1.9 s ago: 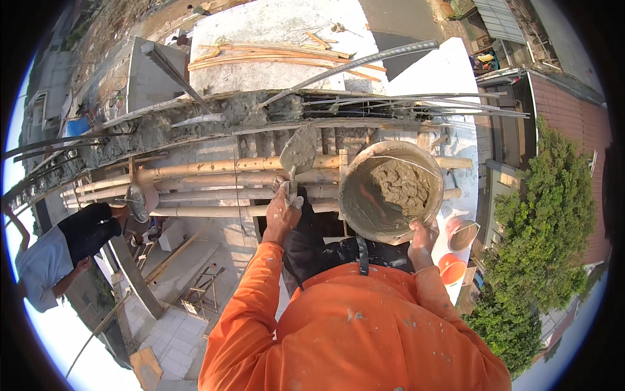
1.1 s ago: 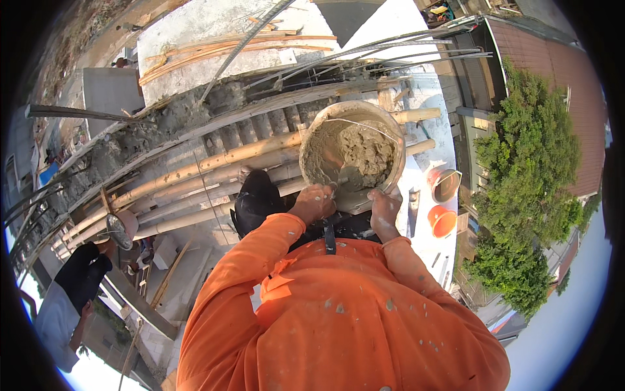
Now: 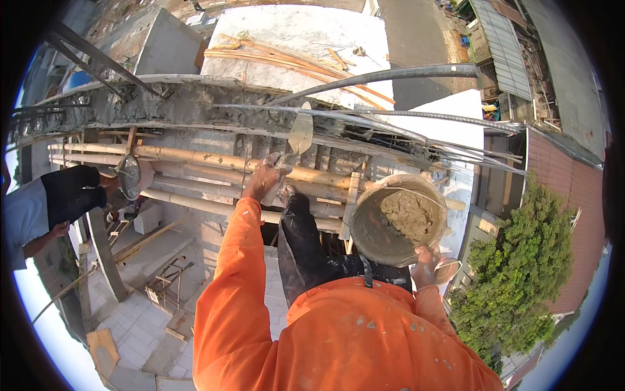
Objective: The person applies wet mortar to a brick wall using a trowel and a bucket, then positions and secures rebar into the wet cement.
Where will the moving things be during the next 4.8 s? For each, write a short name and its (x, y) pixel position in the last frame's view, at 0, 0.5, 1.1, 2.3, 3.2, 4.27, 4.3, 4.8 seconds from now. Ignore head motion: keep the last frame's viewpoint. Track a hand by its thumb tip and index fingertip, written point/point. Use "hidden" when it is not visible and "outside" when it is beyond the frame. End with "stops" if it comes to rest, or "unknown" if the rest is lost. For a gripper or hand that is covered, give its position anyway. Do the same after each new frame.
pointed masonry trowel: (299, 139) (267, 140) (298, 149) (349, 207) (387, 231) (228, 132) (231, 136) (225, 126)
mortar-coated bucket with wire handle: (398, 220) (394, 219) (407, 220) (390, 215) (397, 216) (376, 218) (376, 217) (382, 220)
left hand: (288, 168)/(284, 161) (275, 159)/(270, 162) (298, 164)/(291, 166) (341, 215)/(339, 209) (371, 247)/(369, 234) (207, 157)/(209, 149) (209, 164)/(210, 152) (226, 148)/(223, 149)
right hand: (420, 249)/(426, 240) (418, 247)/(424, 236) (425, 252)/(431, 246) (407, 242)/(414, 236) (416, 245)/(421, 235) (399, 247)/(405, 239) (398, 246)/(405, 238) (407, 246)/(413, 235)

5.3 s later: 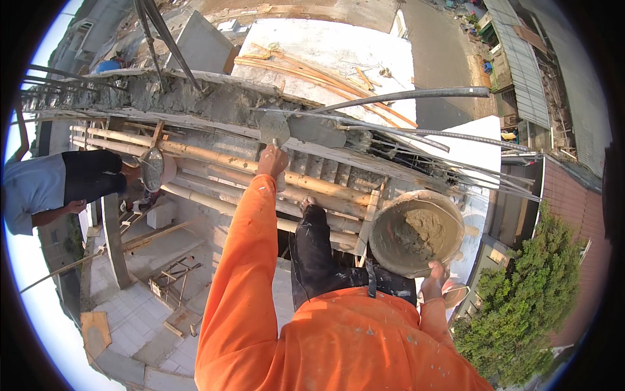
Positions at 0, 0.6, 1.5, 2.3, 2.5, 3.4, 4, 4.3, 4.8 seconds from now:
pointed masonry trowel: (274, 131) (246, 132) (264, 124) (359, 226) (395, 221) (359, 226) (255, 228) (209, 224) (81, 151)
mortar-coated bucket with wire handle: (416, 234) (411, 233) (407, 233) (402, 223) (399, 222) (344, 202) (297, 199) (305, 195) (308, 185)
left hand: (279, 156)/(277, 159) (241, 154)/(237, 154) (274, 149)/(268, 151) (342, 235)/(341, 233) (381, 229)/(380, 227) (341, 241)/(338, 238) (242, 258)/(242, 246) (208, 262)/(204, 252) (85, 188)/(86, 185)
right hand: (434, 265)/(438, 260) (430, 262)/(434, 257) (428, 260)/(435, 251) (426, 247)/(435, 231) (422, 240)/(432, 221) (382, 208)/(381, 182) (338, 212)/(340, 191) (342, 204)/(344, 182) (339, 200)/(348, 184)

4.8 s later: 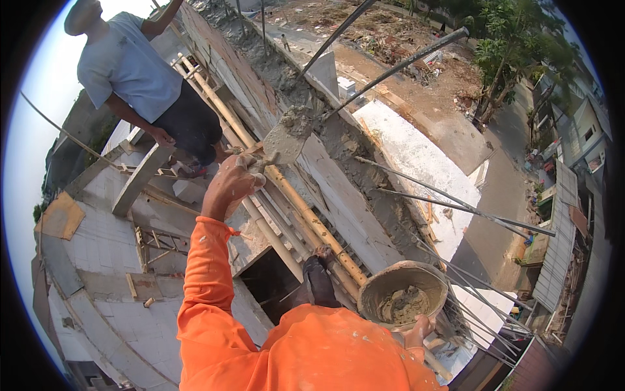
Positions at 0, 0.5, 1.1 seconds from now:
pointed masonry trowel: (282, 144) (274, 71) (263, 74)
mortar-coated bucket with wire handle: (402, 297) (386, 283) (366, 269)
left hand: (259, 180)/(256, 175) (259, 94)/(263, 95) (255, 91)/(252, 93)
right hand: (419, 318)/(426, 310) (399, 310)/(401, 311) (379, 295)/(379, 295)

